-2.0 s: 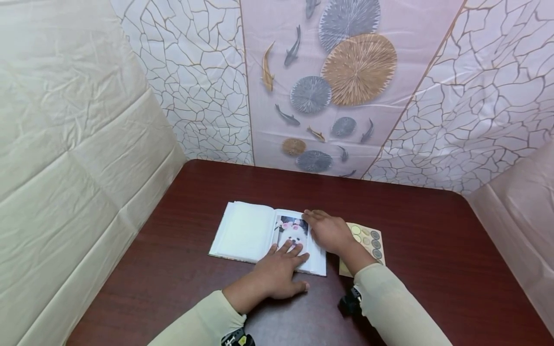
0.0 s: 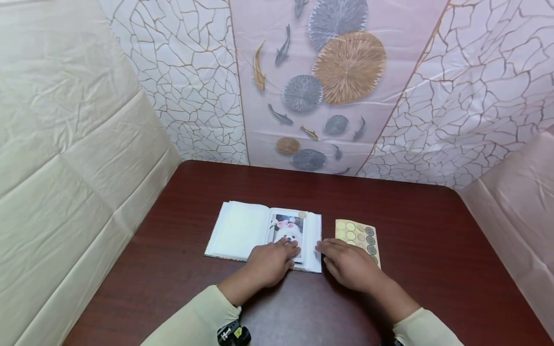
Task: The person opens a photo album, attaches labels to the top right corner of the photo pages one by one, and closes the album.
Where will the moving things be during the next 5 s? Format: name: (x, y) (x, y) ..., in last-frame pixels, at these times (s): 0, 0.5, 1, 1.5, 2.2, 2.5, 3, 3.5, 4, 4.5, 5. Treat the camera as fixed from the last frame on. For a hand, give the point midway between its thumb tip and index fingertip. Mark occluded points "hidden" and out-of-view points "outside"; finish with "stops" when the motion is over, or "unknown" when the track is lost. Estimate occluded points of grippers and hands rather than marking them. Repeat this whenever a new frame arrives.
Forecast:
round gold sticker: (302, 214) (302, 214) (302, 214) (301, 210) (300, 209) (297, 204) hidden hidden hidden hidden hidden
left hand: (301, 254) (301, 250) (295, 246) (288, 242) (284, 240) (281, 239) (269, 236) (248, 235) (230, 239) (222, 249) (223, 251)
right hand: (325, 252) (321, 260) (316, 268) (314, 271) stops

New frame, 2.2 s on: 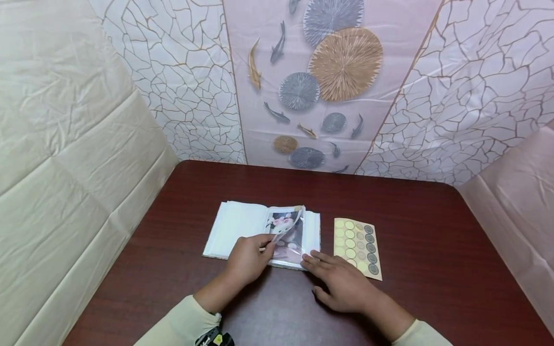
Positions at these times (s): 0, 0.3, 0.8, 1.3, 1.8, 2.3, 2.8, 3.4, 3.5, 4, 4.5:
left hand: (282, 240) (279, 239) (267, 236) (245, 236) (227, 239) (220, 250) (221, 252) (223, 247) (227, 245) (258, 241) (286, 246)
right hand: (312, 273) (312, 273) (311, 273) (311, 273) (311, 272) (312, 273) (312, 273) (312, 274) (312, 273) (318, 266) (338, 260)

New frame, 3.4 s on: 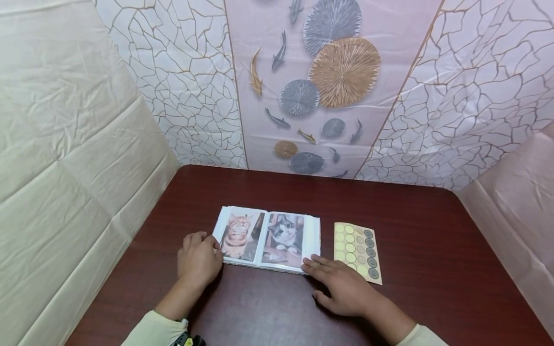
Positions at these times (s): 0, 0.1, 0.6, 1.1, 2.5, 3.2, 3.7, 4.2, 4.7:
left hand: (224, 250) (227, 248) (259, 244) (287, 249) (328, 267) (341, 273) (341, 268) (341, 260) (347, 255)
right hand: (312, 277) (312, 277) (318, 269) (338, 264) (369, 264) stops

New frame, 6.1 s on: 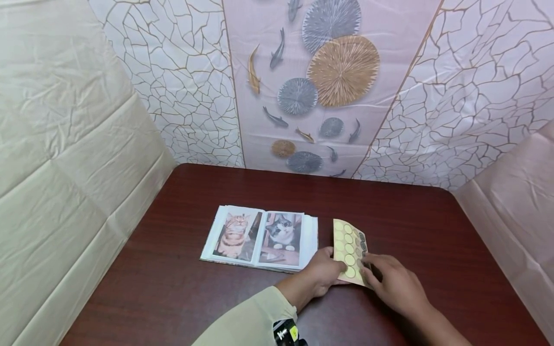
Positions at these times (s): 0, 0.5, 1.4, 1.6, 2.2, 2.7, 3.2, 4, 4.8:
round gold sticker: hidden hidden (367, 261) (364, 262) (362, 264) (361, 264) (360, 264) (358, 253) (345, 240)
left hand: (352, 258) (355, 258) (354, 260) (355, 259) (348, 256) (339, 253) (333, 254) (291, 255) (264, 254)
right hand: (366, 263) (366, 263) (375, 260) (373, 261) (370, 262) (369, 263) (368, 265) (366, 255) (354, 242)

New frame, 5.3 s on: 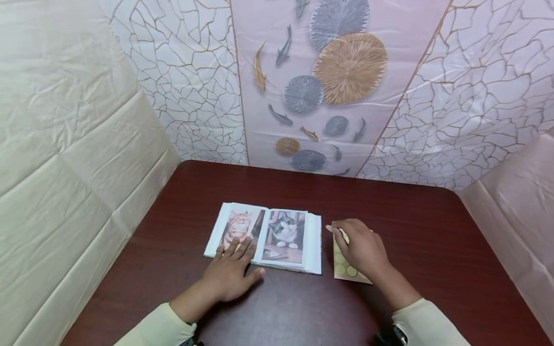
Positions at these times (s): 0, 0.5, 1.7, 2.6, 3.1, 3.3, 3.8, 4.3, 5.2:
round gold sticker: (329, 228) (316, 221) (300, 212) (288, 209) (283, 207) (282, 206) (275, 205) (273, 206) (267, 206)
right hand: (337, 227) (323, 220) (306, 212) (295, 209) (291, 207) (289, 206) (283, 205) (280, 204) (273, 205)

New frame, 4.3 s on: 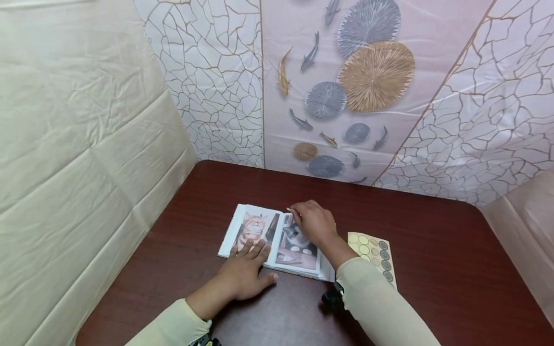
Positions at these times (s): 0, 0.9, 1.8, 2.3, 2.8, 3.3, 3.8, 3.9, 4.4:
round gold sticker: (289, 210) (283, 210) (279, 210) (278, 211) (278, 212) (277, 214) stops
right hand: (296, 208) (289, 209) (285, 210) (284, 209) (285, 211) (285, 215) (285, 217) stops

